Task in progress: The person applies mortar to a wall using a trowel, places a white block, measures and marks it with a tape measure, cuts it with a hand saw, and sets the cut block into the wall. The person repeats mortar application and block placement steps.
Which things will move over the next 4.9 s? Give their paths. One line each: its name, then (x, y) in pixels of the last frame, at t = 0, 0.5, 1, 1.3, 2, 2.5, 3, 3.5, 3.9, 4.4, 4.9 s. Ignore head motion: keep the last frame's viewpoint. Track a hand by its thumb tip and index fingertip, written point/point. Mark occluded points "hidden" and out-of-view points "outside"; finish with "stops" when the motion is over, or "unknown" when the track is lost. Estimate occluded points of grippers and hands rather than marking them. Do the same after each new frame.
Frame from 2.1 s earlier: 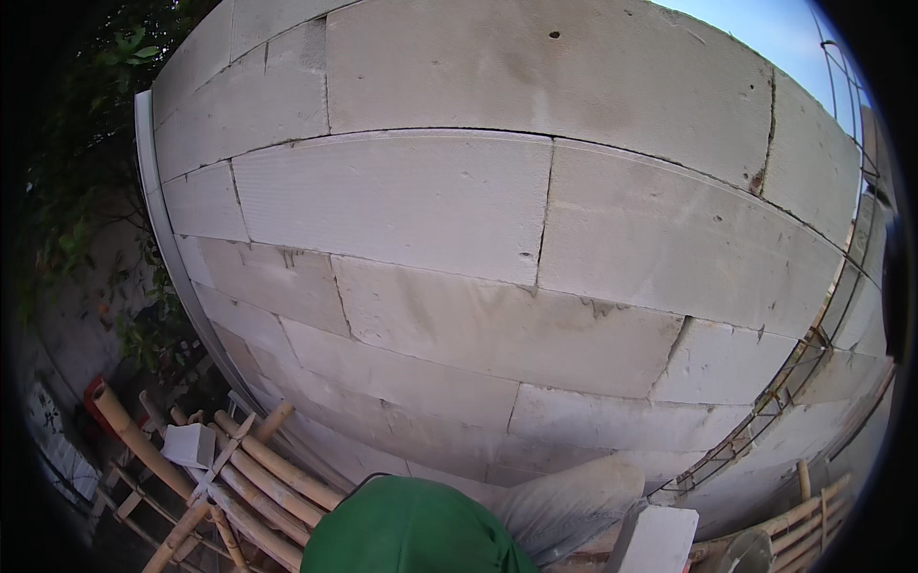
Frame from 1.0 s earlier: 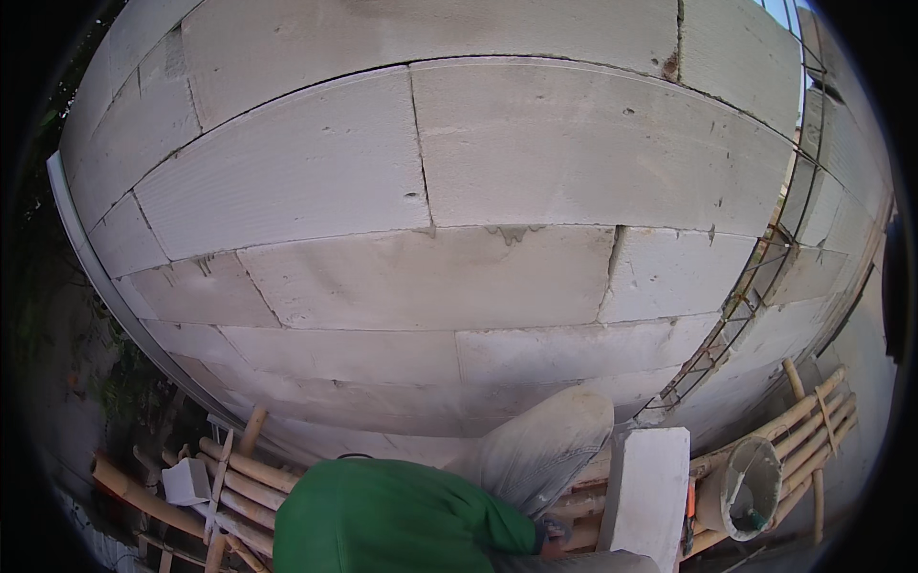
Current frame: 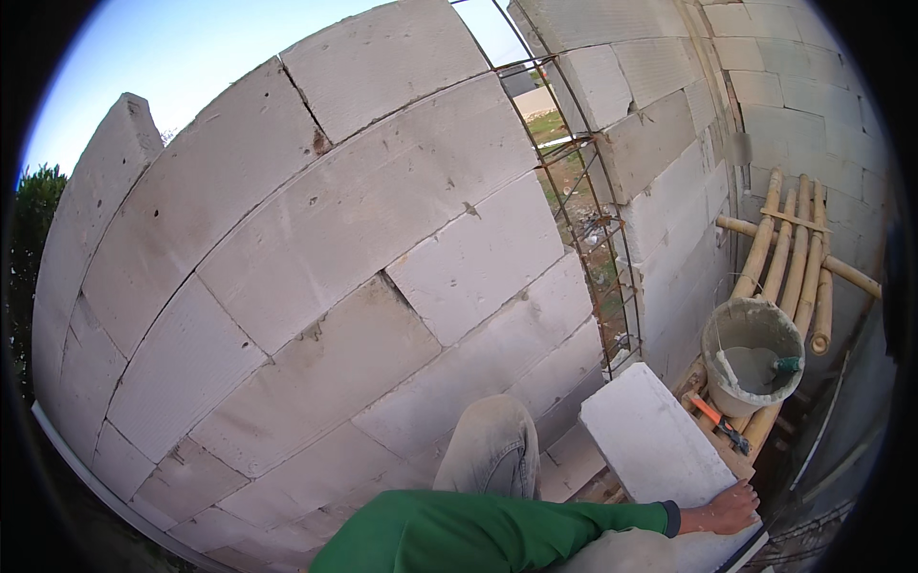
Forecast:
large white aerated block: (667, 461) (723, 479) (724, 499) (724, 502) (728, 494) (724, 455) (714, 446) (709, 445) stops
hand saw with orange handle: (746, 552) outside outside outside outside outside outside (777, 516) (769, 523) (759, 528) (754, 533)

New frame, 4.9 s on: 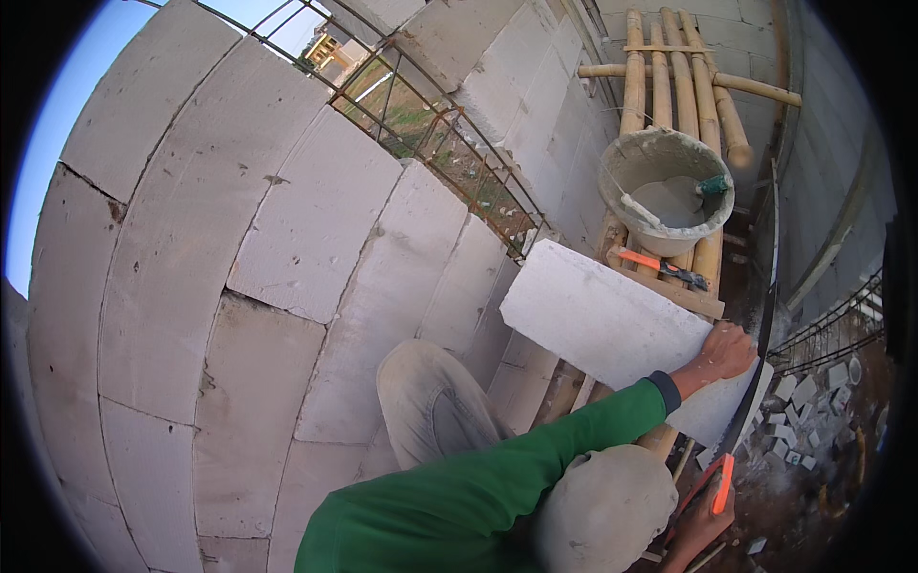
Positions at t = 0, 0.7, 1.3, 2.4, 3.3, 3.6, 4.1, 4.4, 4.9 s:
large white aerated block: (628, 334) (640, 341) (653, 353) (633, 332) (639, 335) (631, 333) (634, 342) (646, 349) (660, 358)
hand saw with orange handle: (755, 372) (718, 485) (687, 498) (766, 367) (724, 448) (754, 374) (721, 448) (719, 419) (710, 432)
right hand: (718, 485)/(712, 482) (669, 564)/(670, 549) (629, 572)/(647, 561) (657, 515)/(681, 502) (627, 559)/(644, 548) (676, 504)/(678, 498) (629, 562)/(634, 558) (668, 513)/(670, 513) (649, 516)/(652, 521)

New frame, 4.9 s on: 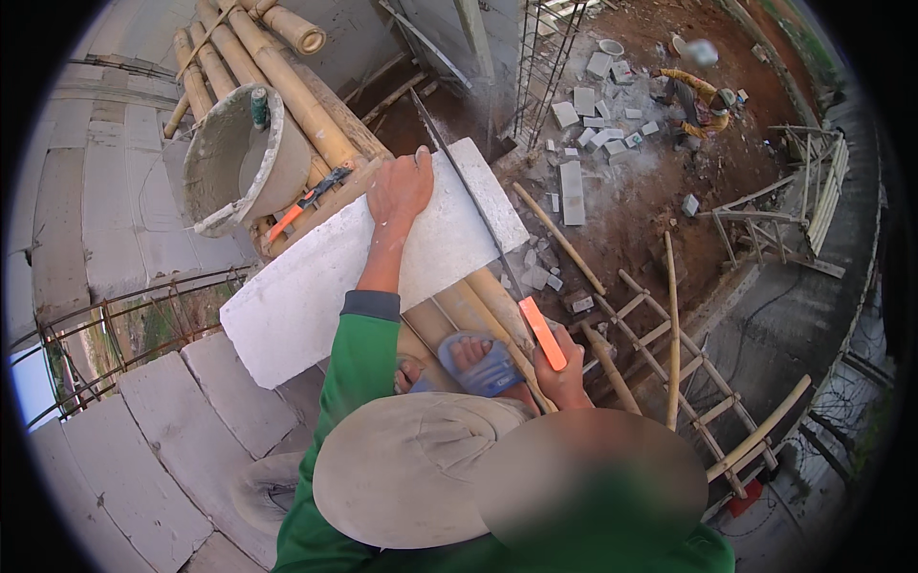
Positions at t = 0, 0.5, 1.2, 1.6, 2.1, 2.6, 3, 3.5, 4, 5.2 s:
hand saw with orange handle: (495, 241) (480, 227) (508, 261) (470, 193) (472, 189) (474, 193) (507, 245) (502, 248) (496, 243) (485, 212)
right hand: (543, 347)/(551, 346) (530, 338)/(542, 338) (564, 372)/(564, 349) (521, 284)/(523, 270) (523, 276)/(524, 268) (525, 280)/(525, 271) (560, 349)/(559, 334) (549, 361)/(556, 358) (546, 354)/(553, 350) (542, 308)/(539, 296)

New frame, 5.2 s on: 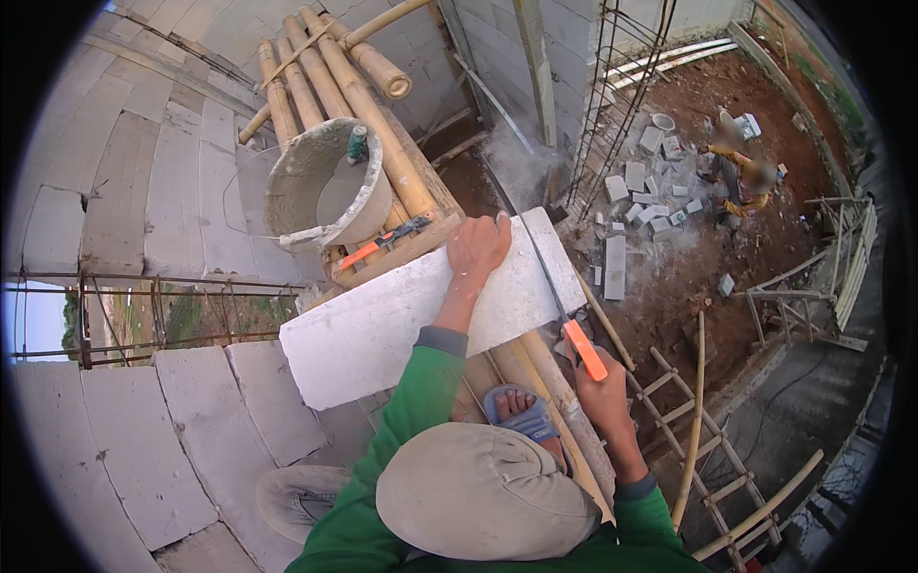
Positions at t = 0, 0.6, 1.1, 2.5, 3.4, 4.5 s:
hand saw with orange handle: (548, 279) (560, 339) (564, 339) (563, 296) (559, 285) (632, 341)
left hand: (499, 215)/(485, 238) (504, 214)/(493, 236) (500, 213)/(489, 234) (497, 215)/(480, 235) (497, 211)/(480, 231) (489, 209)/(466, 227)
right hand: (586, 372)/(584, 361) (617, 421)/(622, 410) (620, 430)/(617, 422) (578, 406)/(583, 385) (582, 399)/(583, 389) (620, 436)/(623, 437)

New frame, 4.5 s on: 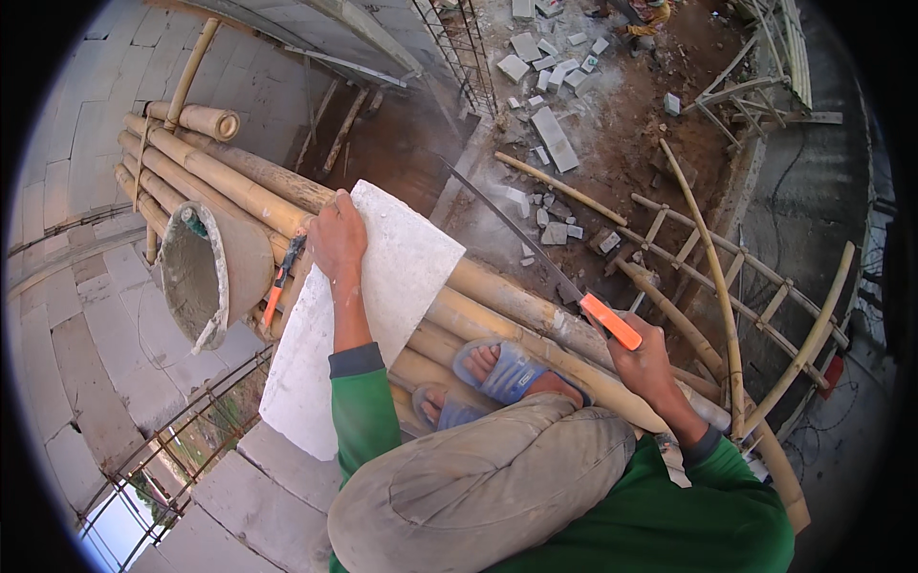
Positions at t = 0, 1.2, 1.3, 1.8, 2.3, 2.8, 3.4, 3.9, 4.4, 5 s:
large white aerated block: (356, 312) (356, 288) (361, 287) (356, 309) (353, 328) stops
hand saw with orange handle: (542, 258) (755, 448) (747, 461) (708, 476) (719, 469) stops
trowel with green handle: (197, 226) (197, 226) (197, 226) (197, 226) (197, 226) (197, 226) (197, 226) (197, 226) (221, 237) (169, 334)
small white block offcut: hidden hidden hidden hidden hidden (557, 292) (263, 258) (205, 259) (172, 260) (172, 260)
left hand: (341, 191)/(339, 218) (346, 174)/(339, 195) (348, 172)/(341, 194) (346, 176)/(340, 200) (386, 219)/(342, 205) (570, 306)/(573, 294) (244, 283)/(252, 254) (146, 282)/(128, 318) (209, 297)/(209, 295) (213, 310)/(215, 306)
right hand: (615, 340)/(620, 339) (708, 469)/(729, 468) (702, 479)/(722, 480) (660, 481)/(673, 487) (710, 453)/(723, 463) (634, 259)/(650, 237) (567, 258)/(561, 235) (228, 174)/(228, 166) (219, 229)/(221, 225) (218, 223)/(219, 217)

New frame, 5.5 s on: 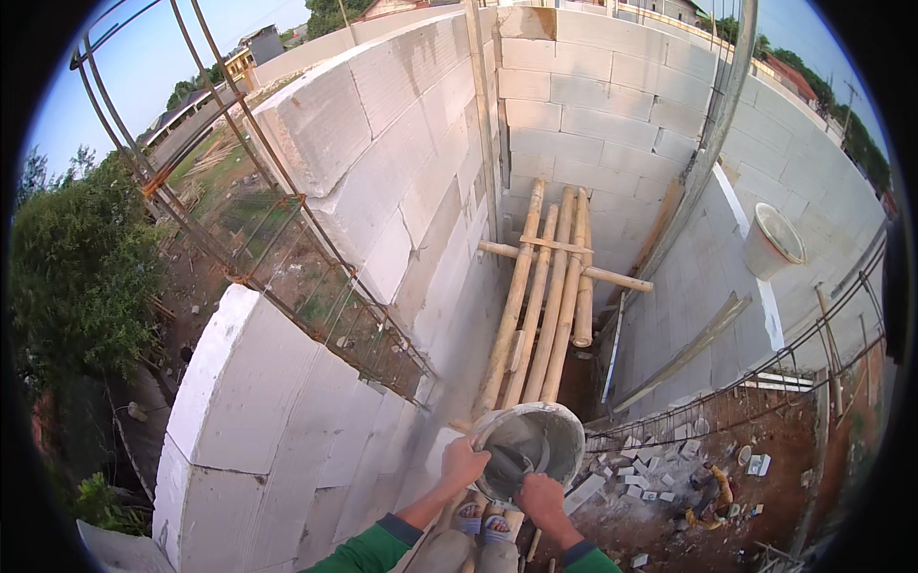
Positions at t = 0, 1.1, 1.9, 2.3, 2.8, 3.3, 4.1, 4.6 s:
grey mortar bucket: (526, 450) (314, 547) outside outside outside outside outside outside
trowel with green handle: (509, 470) (300, 519) (165, 507) (161, 476) (186, 434) (250, 571) outside (232, 521)
left hand: (486, 452)/(479, 439) (297, 570)/(296, 557) outside outside outside outside outside outside
right hand: (522, 489)/(528, 487) (340, 562)/(371, 559) (175, 497)/(189, 472) (181, 469)/(191, 448) (208, 432)/(213, 410) (259, 553)/(258, 536) outside/(336, 568) (256, 517)/(290, 499)

